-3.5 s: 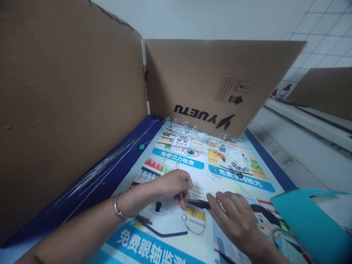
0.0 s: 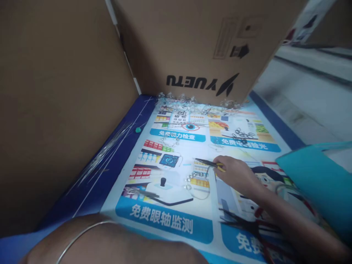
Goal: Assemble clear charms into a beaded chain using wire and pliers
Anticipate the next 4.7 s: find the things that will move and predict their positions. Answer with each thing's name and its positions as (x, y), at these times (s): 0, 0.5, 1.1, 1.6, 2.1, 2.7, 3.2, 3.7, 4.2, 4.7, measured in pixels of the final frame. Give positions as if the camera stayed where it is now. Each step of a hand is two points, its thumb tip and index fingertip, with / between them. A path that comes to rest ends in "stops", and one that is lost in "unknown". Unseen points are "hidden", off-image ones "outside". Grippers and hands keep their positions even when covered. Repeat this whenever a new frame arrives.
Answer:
yellow-handled needle-nose pliers: (212, 164) (207, 164) (212, 156) (211, 161) (212, 163) (212, 160) (212, 162) stops
thin silver wire loop: hidden hidden hidden (203, 169) (204, 169) (189, 158) (190, 159) (190, 161) (189, 161) (190, 157)
right hand: (216, 167)/(212, 164) (216, 167)/(210, 164) (218, 164)/(211, 160) (218, 166)/(210, 161) (215, 167)/(208, 163) (217, 160)/(215, 154) (218, 162)/(214, 156) (219, 164)/(214, 159) stops

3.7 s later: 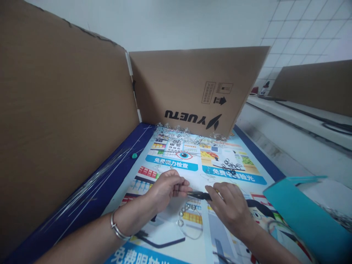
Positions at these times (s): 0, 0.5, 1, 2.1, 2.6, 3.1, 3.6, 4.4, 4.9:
yellow-handled needle-nose pliers: (205, 197) (204, 197) (204, 197) (199, 201) (198, 202) (198, 200) (199, 200) (213, 185) (213, 185)
left hand: (185, 179)/(180, 180) (186, 180)/(181, 181) (187, 178)/(180, 181) (189, 183)/(181, 185) (190, 185)/(183, 188) (190, 181)/(184, 185) (189, 183)/(189, 191) (174, 187)/(174, 189) (193, 195)/(193, 198)
right hand: (211, 196)/(206, 190) (211, 196)/(206, 191) (209, 196)/(206, 192) (211, 201)/(203, 195) (210, 200)/(202, 196) (206, 202)/(202, 195) (199, 203)/(200, 200) (209, 186)/(208, 189) (209, 186)/(208, 189)

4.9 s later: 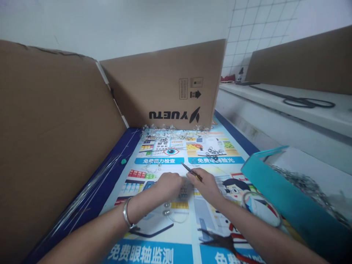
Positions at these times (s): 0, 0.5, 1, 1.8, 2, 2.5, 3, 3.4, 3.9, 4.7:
yellow-handled needle-nose pliers: (193, 173) (193, 173) (190, 173) (187, 180) stops
thin silver wire loop: hidden (184, 184) (174, 178) (165, 179) (165, 181) (165, 183) (165, 182) (165, 180) (165, 182) (164, 176)
left hand: (178, 186)/(179, 188) (178, 183)/(180, 183) (171, 175)/(174, 173) (161, 168)/(162, 173) (163, 170)/(163, 175) (165, 172)/(165, 177) (166, 172)/(165, 178) (165, 170)/(164, 176) stops
right hand: (189, 174)/(190, 178) (189, 175)/(189, 177) (189, 176)/(188, 176) (189, 180)/(187, 175) (189, 182)/(185, 177) (190, 183)/(185, 179) (190, 183)/(185, 179) (189, 183)/(185, 178) (191, 182)/(186, 178) (188, 182)/(188, 180)

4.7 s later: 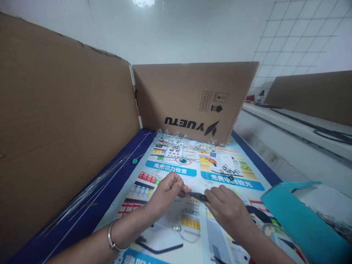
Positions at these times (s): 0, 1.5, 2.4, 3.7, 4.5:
yellow-handled needle-nose pliers: (202, 198) (195, 203) (196, 203) (205, 194) (214, 187)
thin silver wire loop: (181, 186) (179, 198) (178, 195) hidden hidden
right hand: (206, 199)/(206, 197) (207, 203)/(199, 197) (204, 203)/(199, 198) (201, 195)/(202, 195) (210, 188)/(208, 193)

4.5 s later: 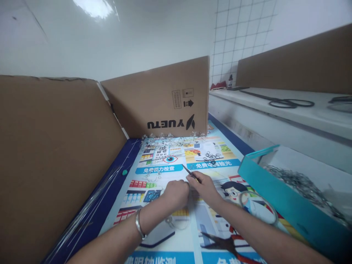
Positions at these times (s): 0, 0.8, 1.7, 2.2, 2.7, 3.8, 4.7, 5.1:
yellow-handled needle-nose pliers: (193, 175) (195, 174) (185, 187) (180, 194) (182, 189) (181, 194) stops
thin silver wire loop: hidden (185, 184) (165, 189) (168, 194) (172, 195) (164, 195) stops
left hand: (186, 193)/(186, 191) (179, 188)/(183, 186) (164, 185)/(161, 187) (166, 193)/(166, 195) (172, 192)/(173, 192) (162, 183)/(160, 188) stops
right hand: (189, 177)/(189, 182) (190, 176)/(191, 181) (184, 190)/(183, 187) (176, 198)/(178, 200) (175, 193)/(180, 199) (188, 192)/(182, 188) stops

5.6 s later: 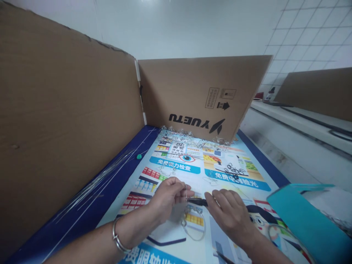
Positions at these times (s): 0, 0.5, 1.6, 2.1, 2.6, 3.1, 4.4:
yellow-handled needle-nose pliers: (202, 202) (202, 202) (202, 198) (202, 199) (197, 203) stops
right hand: (212, 202)/(205, 197) (212, 202)/(205, 197) (203, 202)/(205, 201) (201, 203)/(201, 200) (210, 204)/(200, 198) (207, 204)/(197, 199) (197, 207)/(196, 203)

